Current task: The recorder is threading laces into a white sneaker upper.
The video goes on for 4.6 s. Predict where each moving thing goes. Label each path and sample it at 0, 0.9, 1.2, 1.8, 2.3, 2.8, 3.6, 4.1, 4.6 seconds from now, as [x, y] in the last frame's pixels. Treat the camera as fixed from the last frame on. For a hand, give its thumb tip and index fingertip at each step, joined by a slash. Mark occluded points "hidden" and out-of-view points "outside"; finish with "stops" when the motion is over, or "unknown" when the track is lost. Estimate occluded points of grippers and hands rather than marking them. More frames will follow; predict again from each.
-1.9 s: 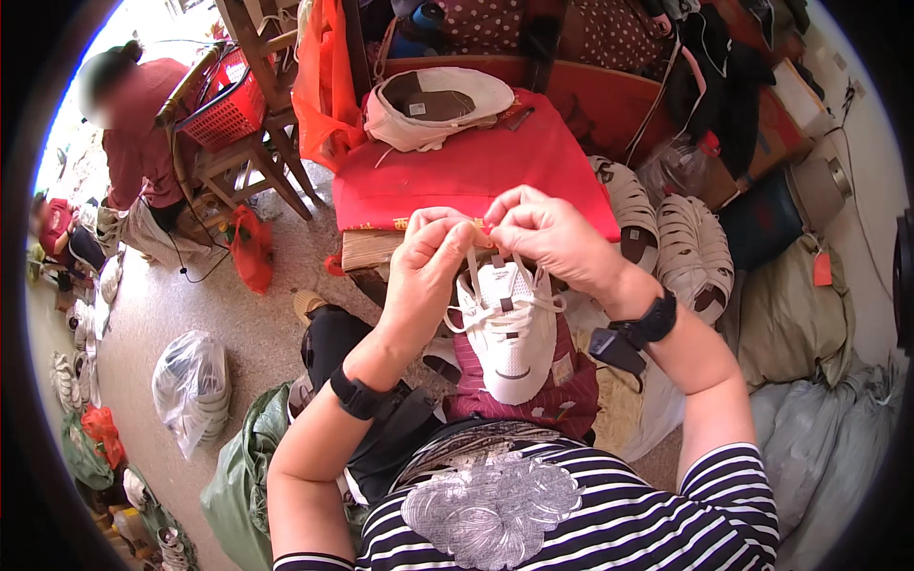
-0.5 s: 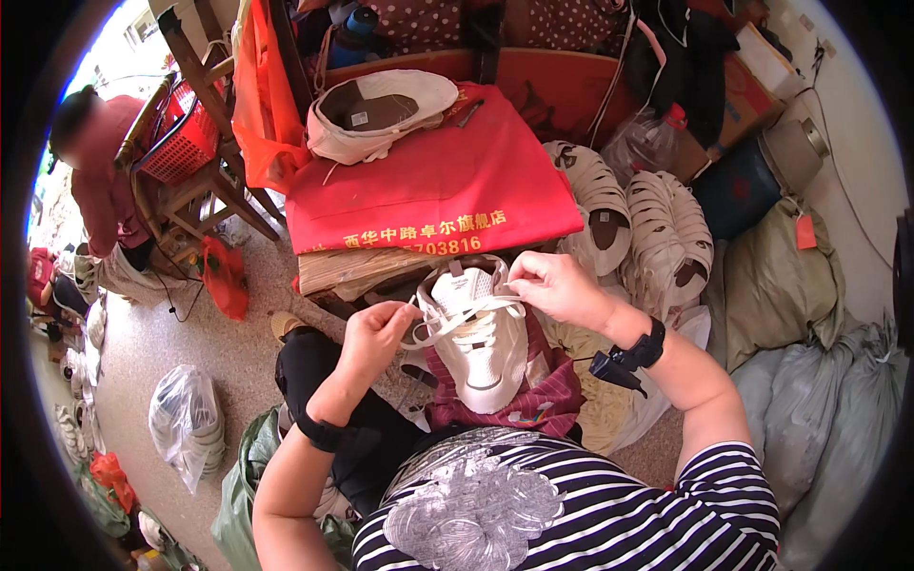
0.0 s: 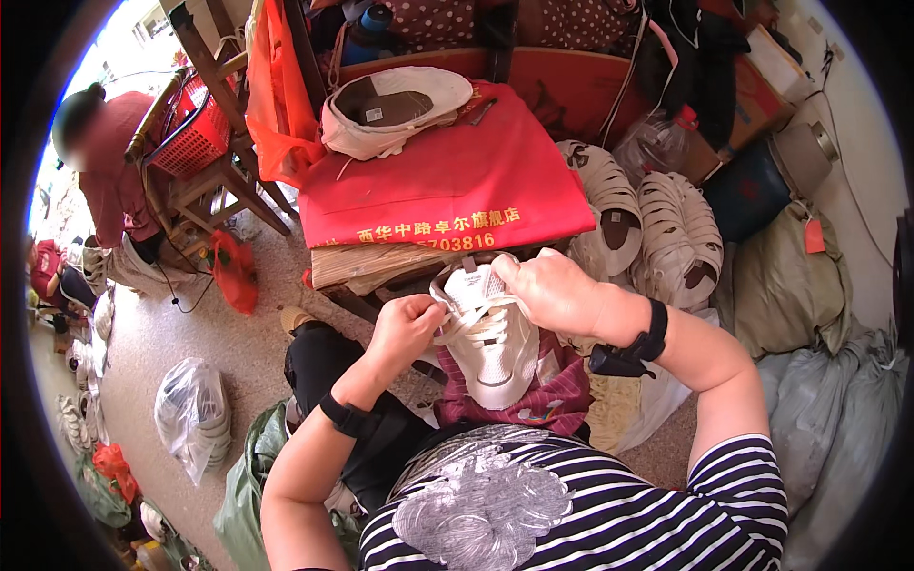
white sneaker upper: [488, 340] [492, 337] [486, 351] [464, 355] [473, 360] [477, 340] [490, 342] [488, 347] [502, 351]
white shoelace: [477, 314] [462, 318] [445, 323] [444, 325] [449, 321] [466, 313] [470, 316] [451, 311] [460, 310]
white sneaker upper: [427, 371] [427, 371] [427, 371] [427, 371] [427, 371] [427, 371] [427, 371] [416, 353] [407, 339]
left hand: [444, 308]/[443, 324] [428, 261]/[429, 268] unknown
right hand: [521, 293]/[510, 270] [471, 249]/[480, 247] [458, 306]/[462, 298] [457, 311]/[458, 300] [462, 315]/[463, 305] [500, 286]/[498, 280] [523, 311]/[524, 305] [493, 334]/[493, 322] [493, 327]/[494, 319]

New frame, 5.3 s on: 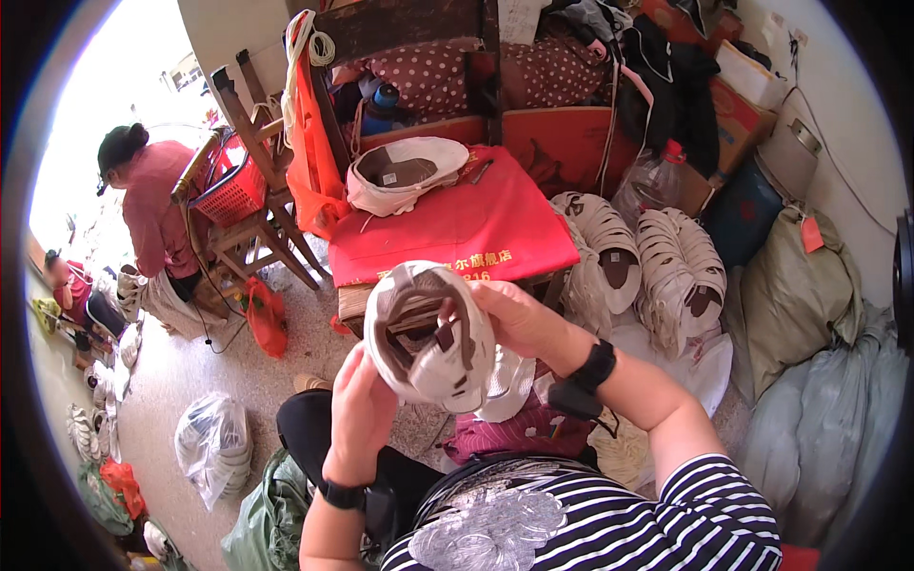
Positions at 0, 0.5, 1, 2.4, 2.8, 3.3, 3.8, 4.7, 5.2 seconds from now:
white sneaker upper: [507, 388] [507, 388] [500, 436] hidden hidden hidden hidden hidden hidden
white sneaker upper: [430, 335] [488, 328] [488, 348] [495, 357] [487, 358] stops
white shoelace: hidden hidden hidden hidden hidden hidden [570, 377] [489, 381] [487, 354]
left hand: [368, 353]/[387, 333] [427, 310]/[435, 300] [436, 304]/[433, 290] [457, 297]/[439, 299] [432, 312]/[435, 313] [442, 356]/[545, 362] [224, 466]/[362, 408] [237, 483]/[374, 505] [247, 527]/outside
right hand: [475, 286]/[439, 302] [514, 252]/[501, 273] [517, 273]/[515, 280] [515, 298]/[513, 302] [601, 390]/[603, 393] [585, 398]/[589, 398] [577, 369]/[580, 374] [489, 382]/[476, 387] [516, 356]/[512, 351]

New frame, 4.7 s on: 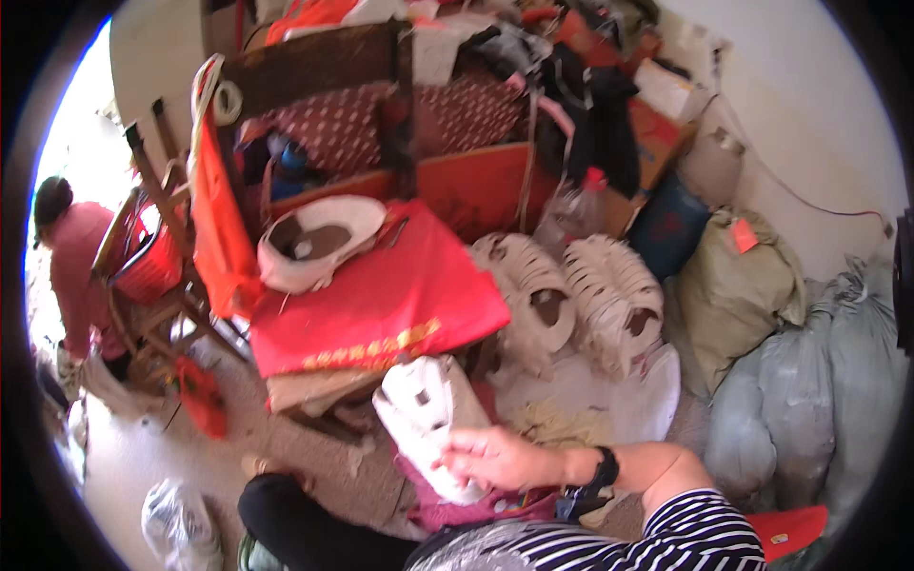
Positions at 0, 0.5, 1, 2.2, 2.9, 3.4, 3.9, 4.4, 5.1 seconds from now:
white shoelace: [446, 460] [437, 429] [442, 425] [428, 433] [417, 448] [447, 421] [408, 418] [409, 439] [438, 418]
right hand: [445, 461]/[433, 467] [468, 427]/[462, 422] [467, 414]/[460, 404] [457, 425]/[456, 414] [468, 417]/[466, 406] [460, 418]/[460, 410] [479, 414]/[477, 401] [568, 380]/[573, 380] [598, 373]/[593, 376]

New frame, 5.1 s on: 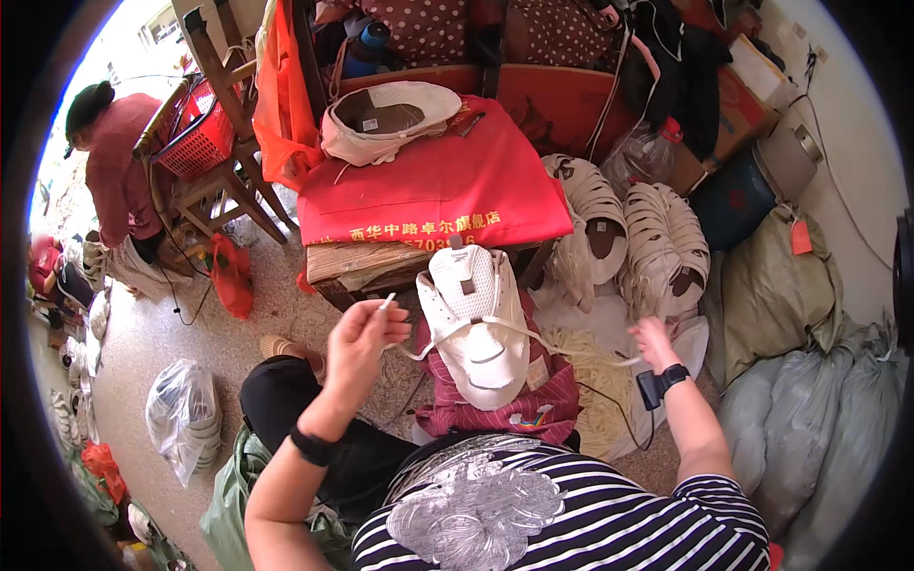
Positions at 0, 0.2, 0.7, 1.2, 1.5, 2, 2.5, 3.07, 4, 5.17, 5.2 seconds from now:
white shoelace: [476, 321] [488, 319] [486, 320] [482, 319] [479, 319] [468, 322] [472, 321] [474, 320] [491, 308] stops
left hand: [381, 308]/[393, 304] [431, 315]/[440, 319] [457, 331]/[463, 348] [466, 334]/[453, 341] [457, 328]/[451, 343] [451, 330]/[452, 305] [457, 337]/[447, 322] [462, 328]/[451, 321] [483, 316]/[480, 311] stops
right hand: [638, 323]/[632, 324] [567, 289]/[563, 285] [509, 316]/[517, 329] [507, 327]/[517, 324] [503, 323]/[514, 320] [505, 318]/[492, 284] [509, 326]/[500, 301] [506, 324]/[496, 298] [510, 324]/[500, 295] [500, 308]/[508, 304] [498, 308]/[506, 304]

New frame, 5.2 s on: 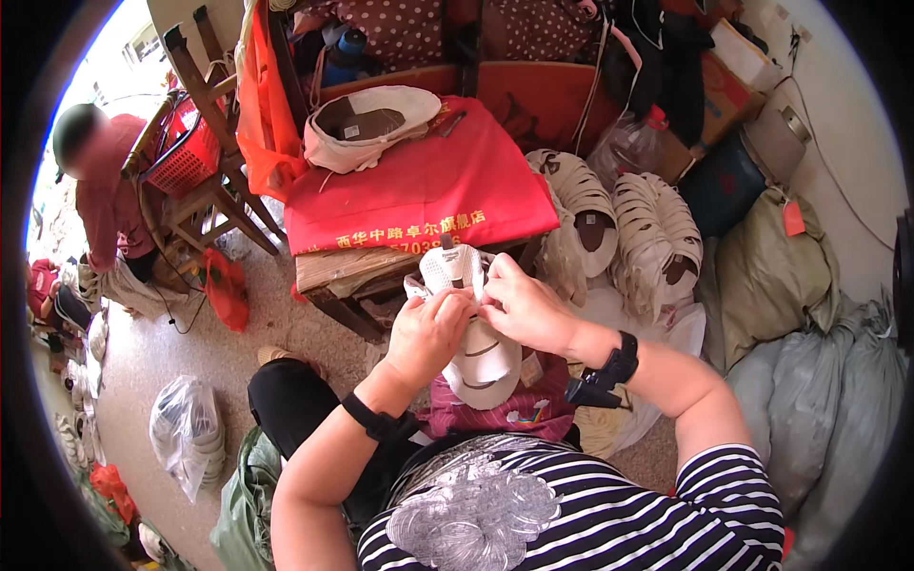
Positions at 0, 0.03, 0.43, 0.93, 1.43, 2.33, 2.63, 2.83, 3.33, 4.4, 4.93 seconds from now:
white shoelace: [476, 304] [476, 303] [461, 290] [449, 302] [448, 313] [441, 325] [500, 282] [454, 258] [438, 281] [449, 301] [433, 297]
left hand: [470, 315]/[468, 309] [470, 315]/[467, 309] [454, 301]/[456, 297] [436, 300]/[431, 291] [432, 304]/[429, 289] [403, 308]/[424, 294] [496, 419]/[524, 410] [404, 309]/[428, 337] [402, 314]/[419, 327] [409, 320]/[414, 336] [366, 253]/[374, 311]
right hand: [487, 308]/[495, 304] [485, 308]/[493, 304] [463, 276]/[465, 279] [457, 309]/[457, 301] [460, 291]/[463, 278] [386, 167]/[376, 178] outside [484, 191]/[478, 180] [486, 324]/[487, 310] [502, 320]/[520, 312] [496, 309]/[517, 314]

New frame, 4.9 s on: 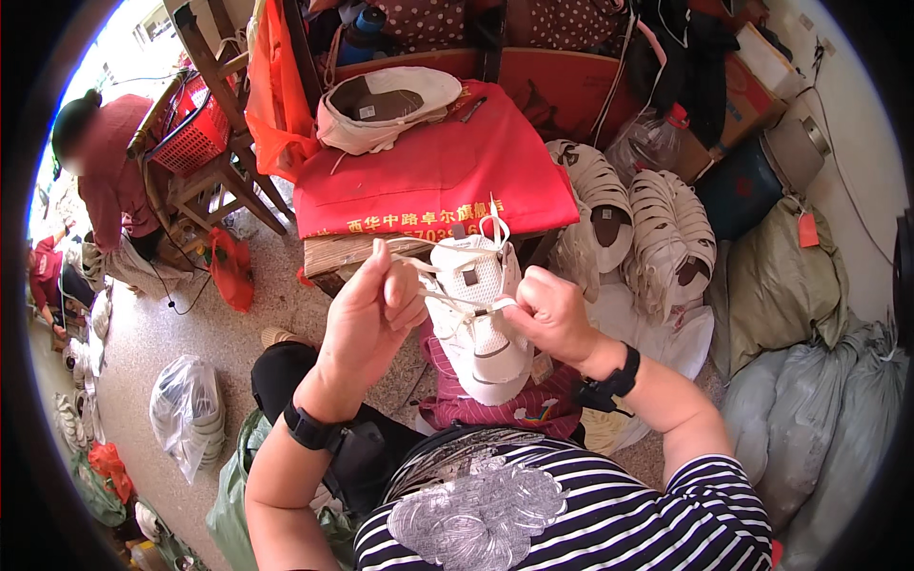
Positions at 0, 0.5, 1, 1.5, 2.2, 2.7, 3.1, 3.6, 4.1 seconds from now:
white shoelace: [446, 290] [453, 272] [417, 254] [390, 258] [360, 269] [484, 302] stops
left hand: [378, 242]/[385, 303] [340, 198]/[369, 347] [296, 187]/[385, 238] [234, 198]/[275, 203] [147, 241]/[156, 217] [205, 315]/[203, 305] [406, 291]/[416, 290] [442, 311]/[451, 326] [446, 315]/[454, 330]
right hand: [509, 304]/[530, 309] [508, 319]/[520, 314] [443, 270]/[432, 285] [506, 213]/[486, 214] [515, 182]/[499, 196] [700, 261]/[698, 260] [520, 277]/[516, 282] [516, 297]/[518, 304] [510, 304]/[520, 318]

